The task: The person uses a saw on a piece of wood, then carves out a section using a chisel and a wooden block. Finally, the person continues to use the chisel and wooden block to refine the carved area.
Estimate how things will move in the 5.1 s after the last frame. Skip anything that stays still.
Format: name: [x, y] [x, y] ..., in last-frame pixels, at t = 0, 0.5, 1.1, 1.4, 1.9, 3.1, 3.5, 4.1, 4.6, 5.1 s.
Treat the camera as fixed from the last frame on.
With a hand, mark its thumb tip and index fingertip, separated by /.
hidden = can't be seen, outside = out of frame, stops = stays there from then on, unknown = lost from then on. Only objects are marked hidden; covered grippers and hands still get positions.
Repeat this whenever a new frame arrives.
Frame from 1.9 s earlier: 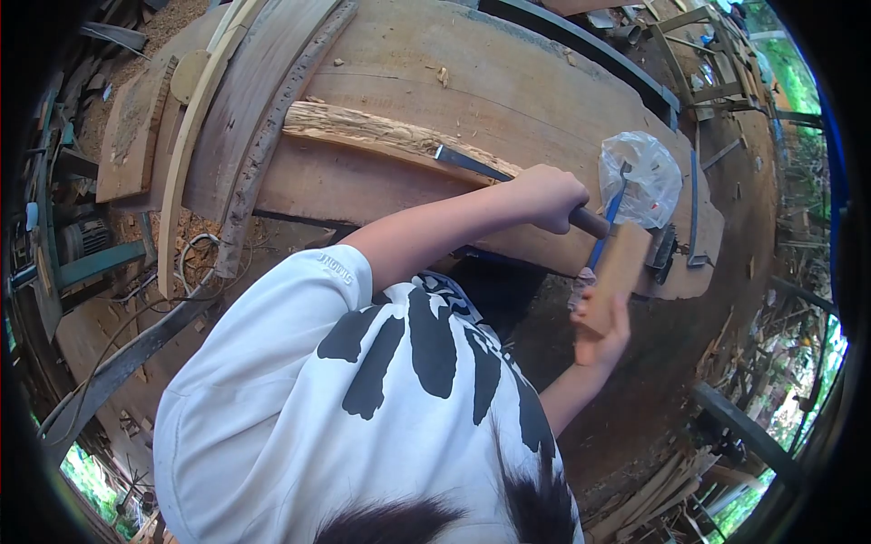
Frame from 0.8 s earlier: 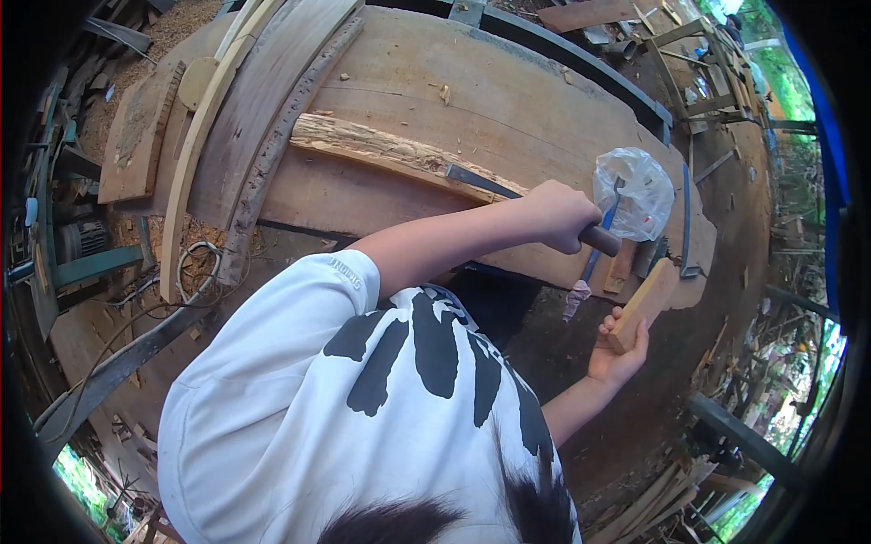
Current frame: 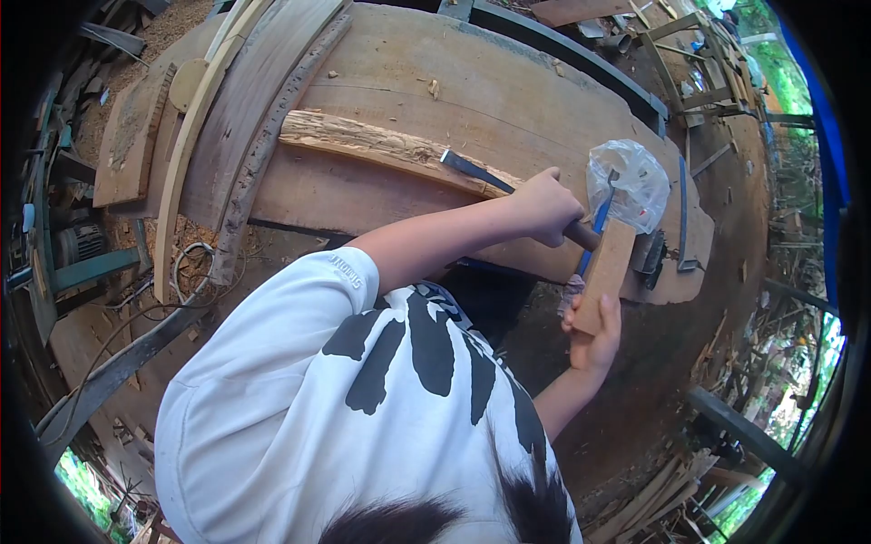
chisel with dark wooden handle: [520, 194] [518, 189] [512, 182] [506, 179] [505, 181] [508, 179] [511, 178] [424, 131] [491, 203] [519, 192]
rectangular wooden mallet block: [604, 276] [654, 291] [605, 247] [592, 256] [595, 249] [639, 303] [630, 300] [622, 310] stops
left hand: [553, 234]/[560, 225] [549, 226]/[556, 217] [545, 214]/[553, 204] [541, 212]/[549, 201] [540, 217]/[547, 205] [548, 216]/[553, 206] [558, 220]/[562, 204] [459, 148]/[452, 136] [535, 241]/[537, 220] [565, 234]/[566, 222]
right hand: [612, 297]/[597, 286] [647, 299]/[631, 287] [611, 266]/[589, 261] [600, 274]/[582, 268] [603, 264]/[590, 258] [646, 312]/[631, 297] [636, 313]/[621, 295] [626, 323]/[614, 304] stops

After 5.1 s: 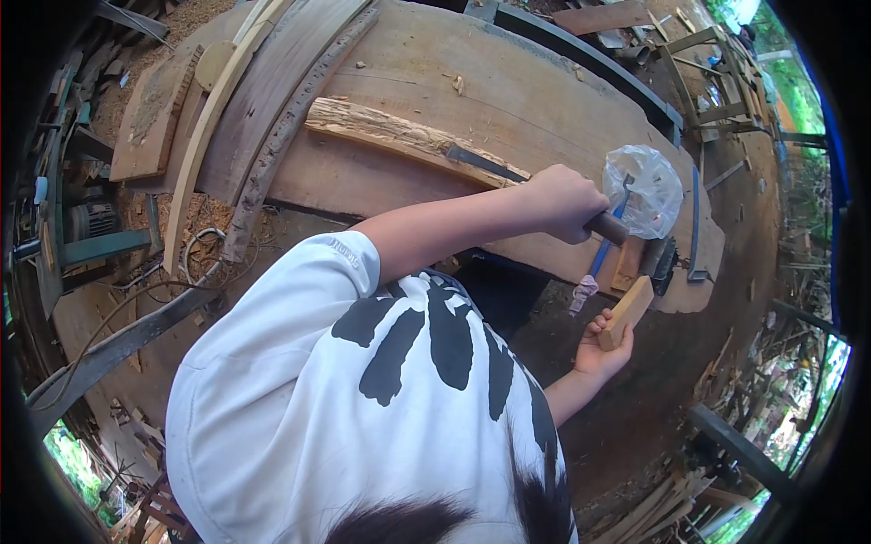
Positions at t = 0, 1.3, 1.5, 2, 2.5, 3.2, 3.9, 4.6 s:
chisel with dark wooden handle: [536, 186] [519, 180] [523, 178] [524, 176] [559, 201] [555, 191] [545, 190] [533, 189]
rectangular wooden mallet block: [626, 311] [603, 261] [656, 302] [643, 273] [648, 301] [648, 301] [622, 274] [640, 286]
left hand: [579, 229]/[581, 217] [560, 218]/[561, 210] [564, 216]/[566, 208] [569, 211]/[571, 203] [605, 244]/[610, 230] [602, 232]/[605, 217] [585, 228]/[589, 216] [572, 226]/[575, 216]
right hand: [632, 324]/[618, 307] [603, 276]/[581, 269] [652, 293]/[638, 276] [650, 293]/[629, 278] [653, 314]/[636, 296] [651, 317]/[637, 300] [627, 296]/[614, 285] [649, 299]/[634, 287]

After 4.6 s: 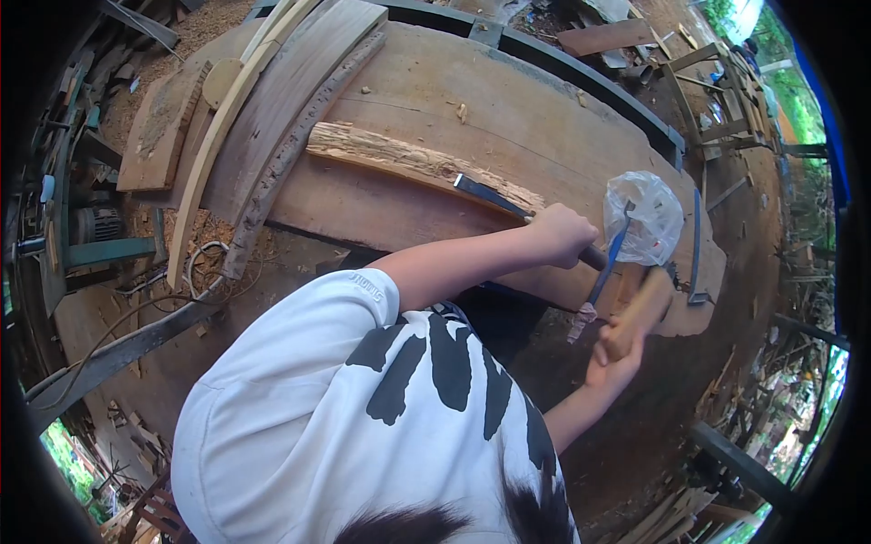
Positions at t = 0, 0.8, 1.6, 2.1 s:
chisel with dark wooden handle: [532, 218] [526, 211] [572, 246] [564, 252]
rectangular wooden mallet block: [637, 314] [616, 291] [645, 359] [640, 347]
left hand: [570, 255]/[574, 245] [566, 249]/[571, 237] [601, 295]/[613, 288] [601, 302]/[607, 295]
right hand: [646, 327]/[631, 315] [625, 311]/[609, 305] [647, 375]/[639, 355] [644, 364]/[635, 344]

